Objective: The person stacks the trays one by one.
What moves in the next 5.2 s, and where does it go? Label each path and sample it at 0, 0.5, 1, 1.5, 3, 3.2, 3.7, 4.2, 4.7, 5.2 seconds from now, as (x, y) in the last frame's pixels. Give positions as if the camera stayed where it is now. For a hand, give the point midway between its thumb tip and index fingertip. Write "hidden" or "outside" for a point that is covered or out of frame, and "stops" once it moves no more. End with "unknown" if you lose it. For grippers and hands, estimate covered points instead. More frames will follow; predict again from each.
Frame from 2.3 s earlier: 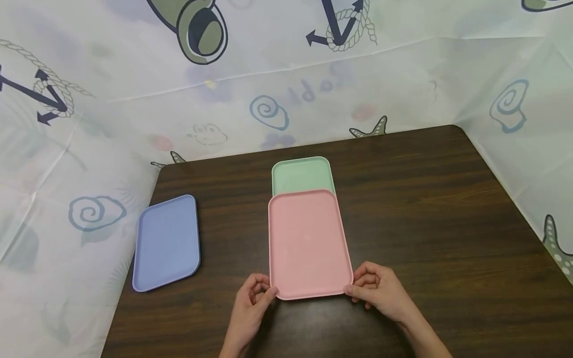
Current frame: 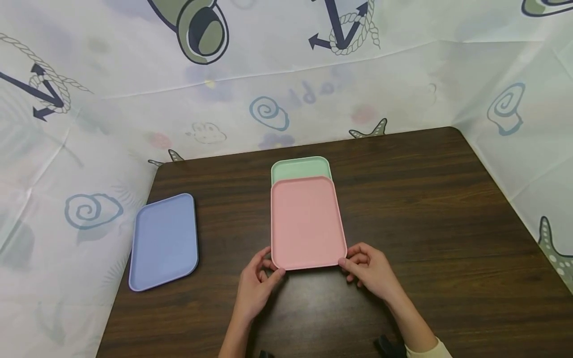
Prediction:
pink tray: (307, 223) (306, 217) (304, 213) (304, 207) (304, 195) stops
left hand: (271, 258) (270, 251) (269, 245) (270, 240) (272, 229) (272, 229) (271, 234) (264, 251) (224, 267) (132, 274)
right hand: (335, 259) (333, 251) (330, 247) (330, 241) (327, 233) (327, 233) (327, 234) (316, 242) (267, 263) (215, 264)

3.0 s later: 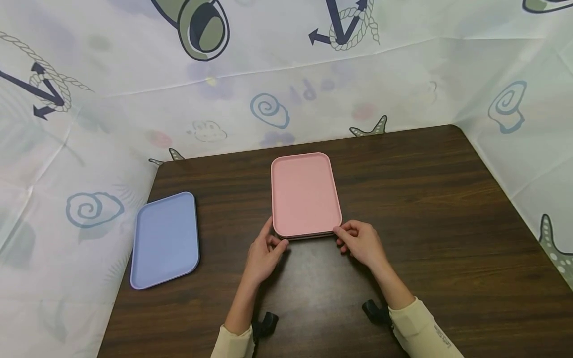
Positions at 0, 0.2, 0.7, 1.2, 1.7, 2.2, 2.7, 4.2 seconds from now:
blue tray: (166, 240) (166, 240) (166, 240) (166, 240) (166, 240) (166, 240) (165, 239) (175, 253)
left hand: (272, 227) (273, 228) (272, 232) (265, 250) (225, 267) (132, 274) (125, 275) (148, 294)
right hand: (328, 231) (328, 231) (328, 232) (317, 240) (268, 262) (215, 263) (197, 260) (206, 259)

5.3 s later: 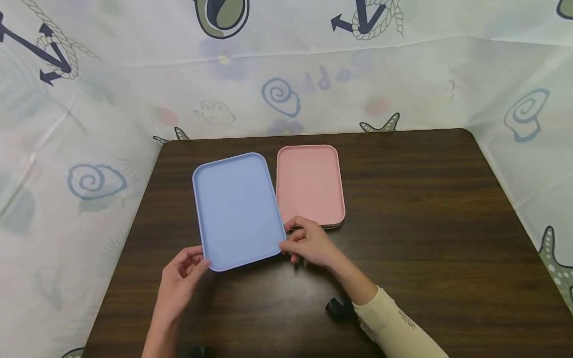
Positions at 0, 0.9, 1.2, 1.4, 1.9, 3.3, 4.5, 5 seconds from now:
blue tray: (238, 211) (310, 222) (313, 229) (312, 232) (313, 230) (311, 216) (311, 194) (311, 189)
left hand: (201, 255) (264, 255) (268, 262) (268, 264) (270, 262) (271, 247) (272, 226) (273, 220)
right hand: (275, 239) (338, 264) (342, 269) (341, 270) (343, 269) (338, 253) (336, 226) (335, 221)

